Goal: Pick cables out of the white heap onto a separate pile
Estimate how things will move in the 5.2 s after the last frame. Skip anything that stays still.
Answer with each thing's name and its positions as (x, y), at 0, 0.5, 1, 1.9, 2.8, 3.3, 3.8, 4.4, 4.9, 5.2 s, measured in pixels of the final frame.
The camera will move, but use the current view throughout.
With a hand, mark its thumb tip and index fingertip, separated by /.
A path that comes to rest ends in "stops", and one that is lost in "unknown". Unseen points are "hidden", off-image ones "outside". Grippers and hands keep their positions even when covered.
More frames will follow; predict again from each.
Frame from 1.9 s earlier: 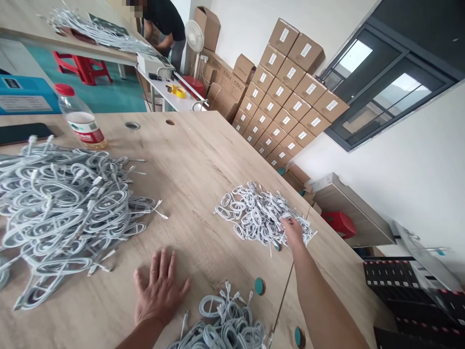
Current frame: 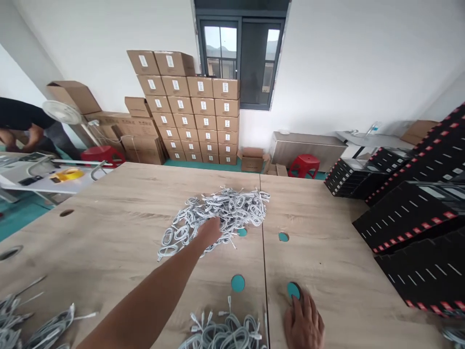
coiled white cable: (217, 233) outside hidden hidden hidden hidden hidden hidden hidden hidden
coiled white cable: hidden hidden hidden hidden (227, 246) (234, 281) (228, 277) outside hidden hidden
left hand: (226, 229)/(220, 225) outside (193, 319)/(207, 289) (187, 279)/(191, 268) unknown
right hand: (291, 309)/(291, 294) (293, 307)/(293, 294) (294, 308)/(294, 296) (293, 306)/(293, 293) (224, 246)/(226, 246) (233, 279)/(235, 276) (233, 275)/(233, 272) outside (230, 252)/(220, 237) (228, 245)/(224, 241)

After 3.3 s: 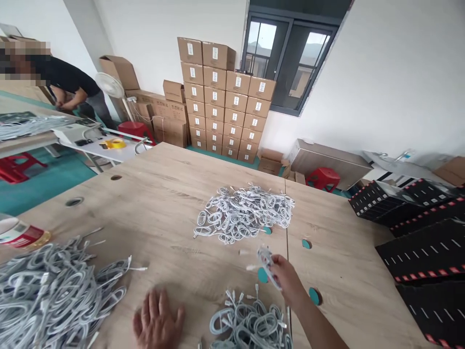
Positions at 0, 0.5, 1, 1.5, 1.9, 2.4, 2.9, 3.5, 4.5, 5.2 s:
coiled white cable: (267, 266) (260, 261) outside hidden hidden hidden hidden hidden hidden hidden
coiled white cable: hidden hidden (251, 234) (251, 234) (251, 234) (252, 234) (260, 333) hidden hidden hidden
coiled white cable: hidden hidden hidden hidden hidden hidden hidden (248, 235) (249, 347) hidden
left hand: (175, 302)/(160, 290) (177, 301)/(162, 289) (178, 303)/(162, 290) (176, 306)/(162, 293) (177, 307)/(162, 293) (178, 308)/(163, 294) (180, 306)/(163, 292) (179, 309)/(164, 295) stops
right hand: (267, 264)/(267, 262) (265, 261)/(264, 258) outside (254, 241)/(246, 225) (253, 235)/(249, 230) (257, 239)/(250, 232) (250, 337)/(239, 316) (250, 240)/(245, 232) outside/(232, 345) (258, 240)/(257, 239)

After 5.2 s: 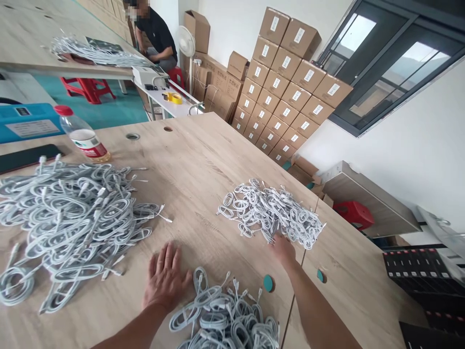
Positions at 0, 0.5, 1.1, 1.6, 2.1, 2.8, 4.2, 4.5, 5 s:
coiled white cable: (269, 236) (219, 288) (219, 288) (219, 288) (219, 288) (219, 288) hidden hidden hidden
coiled white cable: (246, 230) (256, 244) (236, 287) hidden hidden hidden hidden hidden hidden
coiled white cable: hidden hidden (246, 230) (246, 226) (244, 227) (223, 333) hidden hidden hidden
right hand: (273, 243)/(272, 241) (266, 250)/(264, 246) (237, 290)/(233, 272) (253, 227)/(248, 221) (247, 223)/(246, 224) outside (227, 251)/(224, 240) (232, 208)/(233, 203) (228, 212)/(228, 207)

